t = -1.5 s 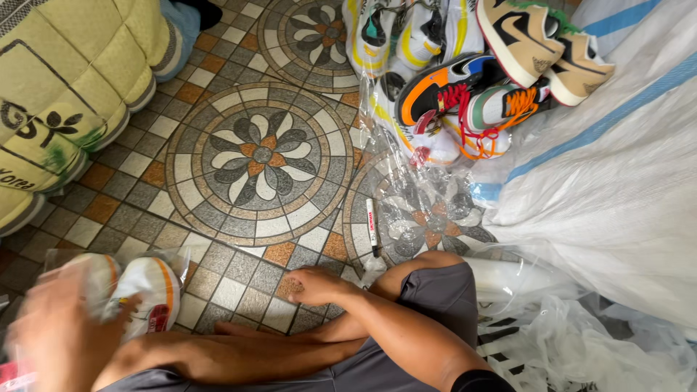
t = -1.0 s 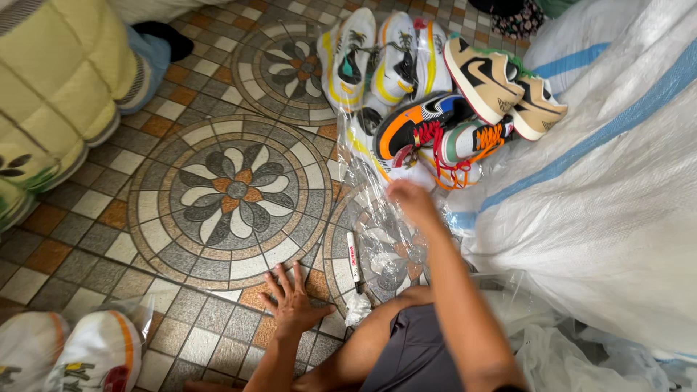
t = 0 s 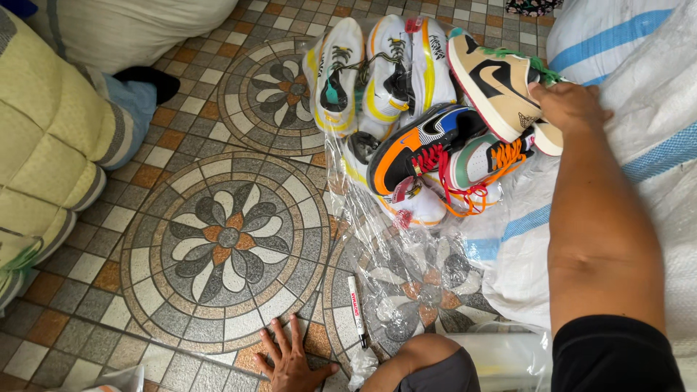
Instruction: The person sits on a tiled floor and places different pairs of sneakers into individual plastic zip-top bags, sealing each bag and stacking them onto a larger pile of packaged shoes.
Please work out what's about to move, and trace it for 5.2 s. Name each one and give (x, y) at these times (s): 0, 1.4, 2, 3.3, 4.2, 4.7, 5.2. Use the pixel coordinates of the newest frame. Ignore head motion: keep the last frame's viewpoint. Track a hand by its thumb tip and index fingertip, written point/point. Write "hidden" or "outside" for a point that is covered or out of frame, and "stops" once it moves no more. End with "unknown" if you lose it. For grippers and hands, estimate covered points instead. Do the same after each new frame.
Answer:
pair of beige and black sneakers with green laces: (505, 89) (440, 122) (246, 321) (268, 316) (269, 311) (268, 306) (273, 306)
clear plastic zip-top bag: hidden hidden hidden hidden hidden outside (517, 360)
left hand: (341, 367)/(291, 317) (334, 364)/(293, 311) (250, 369)/(210, 335) (281, 383)/(267, 371) (263, 381)/(291, 348) (270, 387)/(285, 347) (284, 381)/(284, 348)
right hand: (531, 83)/(542, 94) (431, 183)/(467, 153) (264, 378)/(252, 352) (286, 356)/(311, 314) (289, 354)/(310, 313) (401, 315)/(402, 299) (481, 362)/(474, 336)

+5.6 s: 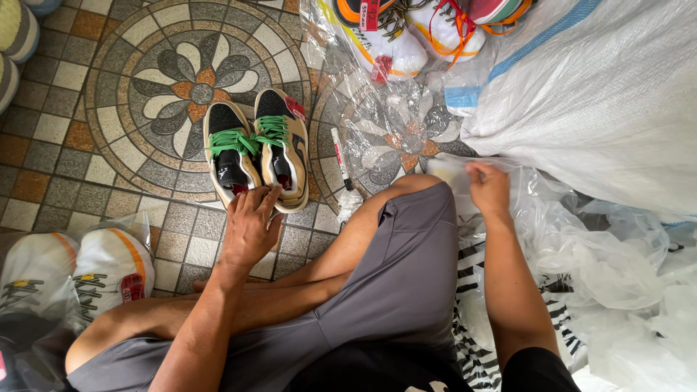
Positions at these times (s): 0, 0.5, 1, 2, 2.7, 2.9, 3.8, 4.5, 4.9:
clear plastic zip-top bag: (479, 185) (504, 126) (264, 147) (128, 104) (189, 184) (181, 181) (194, 188) (178, 200) (182, 199)
left hand: (282, 215)/(281, 187) (279, 213)/(278, 183) (265, 239)/(226, 175) (222, 175)/(237, 167) (258, 199)/(256, 197) (252, 198)/(255, 199) (265, 202)/(259, 203) (257, 212)/(258, 198) (256, 205)/(260, 197)
right hand: (467, 166)/(465, 166) (556, 132)/(552, 137) (334, 120)/(336, 112) (318, 143)/(300, 148) (294, 166)/(297, 174) (286, 173)/(289, 180) (281, 185)/(279, 187) (268, 196)/(268, 204) (271, 198)/(272, 206)

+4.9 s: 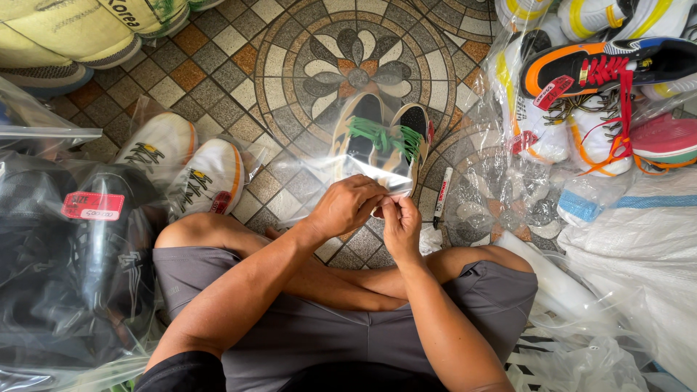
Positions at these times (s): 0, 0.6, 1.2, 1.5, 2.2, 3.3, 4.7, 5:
clear plastic zip-top bag: (343, 161) (349, 149) (353, 151) (362, 146) (373, 140) (373, 130) (403, 126) (411, 133)
left hand: (381, 198)/(387, 193) (367, 182)/(370, 181) (375, 199)/(364, 204) (375, 196)/(367, 200) (382, 195)/(370, 203) (376, 182)/(364, 197) (381, 195)/(371, 200) (366, 181)/(362, 189)
right hand: (385, 197)/(380, 204) (384, 210)/(375, 221) (398, 202)/(397, 212) (383, 199)/(373, 208) (388, 201)/(378, 205) (368, 203)/(364, 211) (379, 199)/(368, 206) (395, 196)/(384, 198)

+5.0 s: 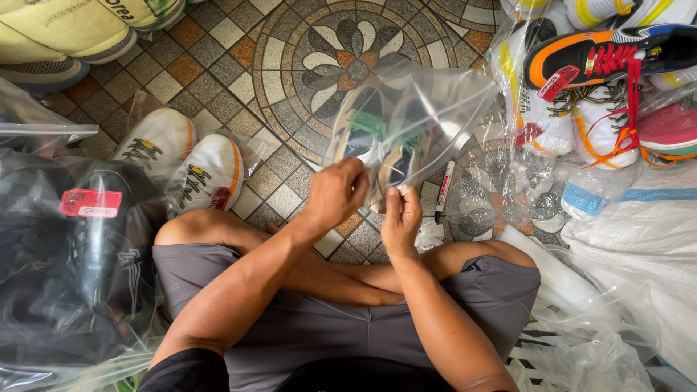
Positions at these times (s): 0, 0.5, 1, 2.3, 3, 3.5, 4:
pair of beige and black sneakers with green laces: (382, 140) (382, 140) (370, 149) (383, 213) (363, 215) (351, 196) (356, 210)
clear plastic zip-top bag: (412, 125) (339, 121) (324, 101) (295, 107) (314, 125) (311, 122) (324, 120)
left hand: (366, 174)/(362, 183) (285, 128)/(286, 140) (275, 139)/(267, 146) (293, 130)/(327, 111) (298, 156)/(330, 137) (321, 166)/(339, 160) (309, 162)/(289, 144)
right hand: (395, 190)/(385, 192) (367, 189)/(378, 170) (330, 211)/(358, 186) (398, 282)/(423, 256) (378, 268)/(400, 242) (341, 260)/(343, 224) (407, 160)/(412, 148)

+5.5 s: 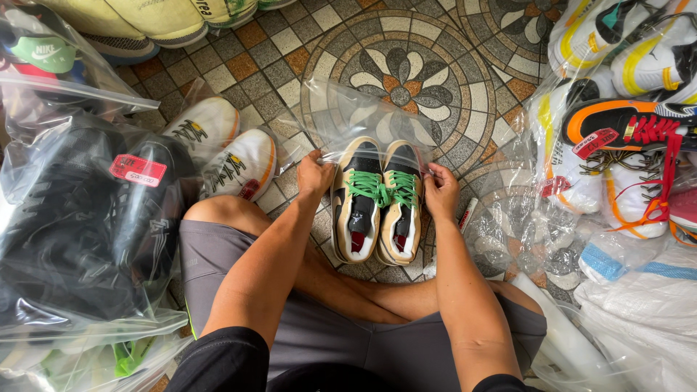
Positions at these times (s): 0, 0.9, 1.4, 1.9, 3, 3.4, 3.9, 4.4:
pair of beige and black sneakers with green laces: (377, 200) (377, 200) (377, 200) (377, 200) (377, 200) (377, 200) (407, 196) (439, 210)
clear plastic zip-top bag: (359, 133) (379, 153) (385, 153) (391, 148) (398, 185) (399, 180) (409, 168) (431, 194)
left hand: (331, 164)/(329, 157) (355, 175)/(354, 172) (353, 175)/(356, 173) (351, 177)/(351, 171) (352, 203)/(337, 206) (352, 196)/(354, 195) (368, 172)/(368, 178) (367, 163)/(355, 181)
right hand: (427, 175)/(429, 164) (447, 198)/(448, 196) (445, 212)/(449, 194) (465, 195)/(470, 188) (433, 254)/(432, 248) (437, 248)/(428, 251) (449, 197)/(445, 199) (508, 219)/(494, 230)

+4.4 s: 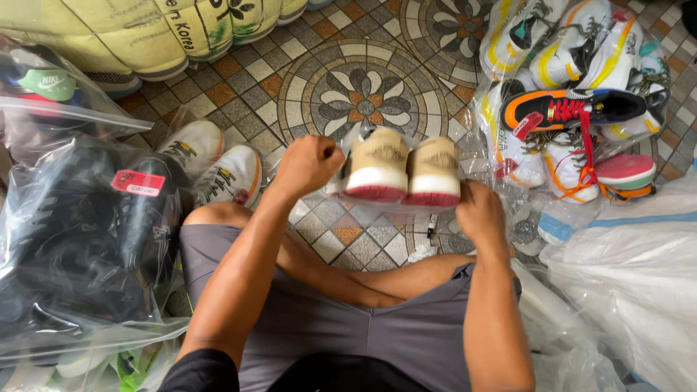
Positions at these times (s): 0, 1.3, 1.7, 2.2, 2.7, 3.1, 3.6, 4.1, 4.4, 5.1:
pair of beige and black sneakers with green laces: (401, 166) (382, 117) (381, 120) (382, 121) (382, 122) (379, 126) stops
clear plastic zip-top bag: (396, 174) (375, 131) (375, 132) (376, 134) (376, 135) (372, 140) stops
left hand: (339, 154)/(331, 171) (313, 169)/(306, 158) (321, 159)/(318, 155) (312, 173)/(310, 170) (310, 161)/(308, 159) (339, 189)/(335, 195) (385, 203)/(389, 210) (396, 211)/(399, 220) (387, 207)/(391, 214) (391, 209)/(392, 214)
right hand: (462, 187)/(453, 200) (414, 198)/(419, 192) (414, 192)/(417, 188) (424, 190)/(429, 187) (399, 208)/(400, 213) (402, 211)/(405, 214) (400, 224)/(399, 228) unknown

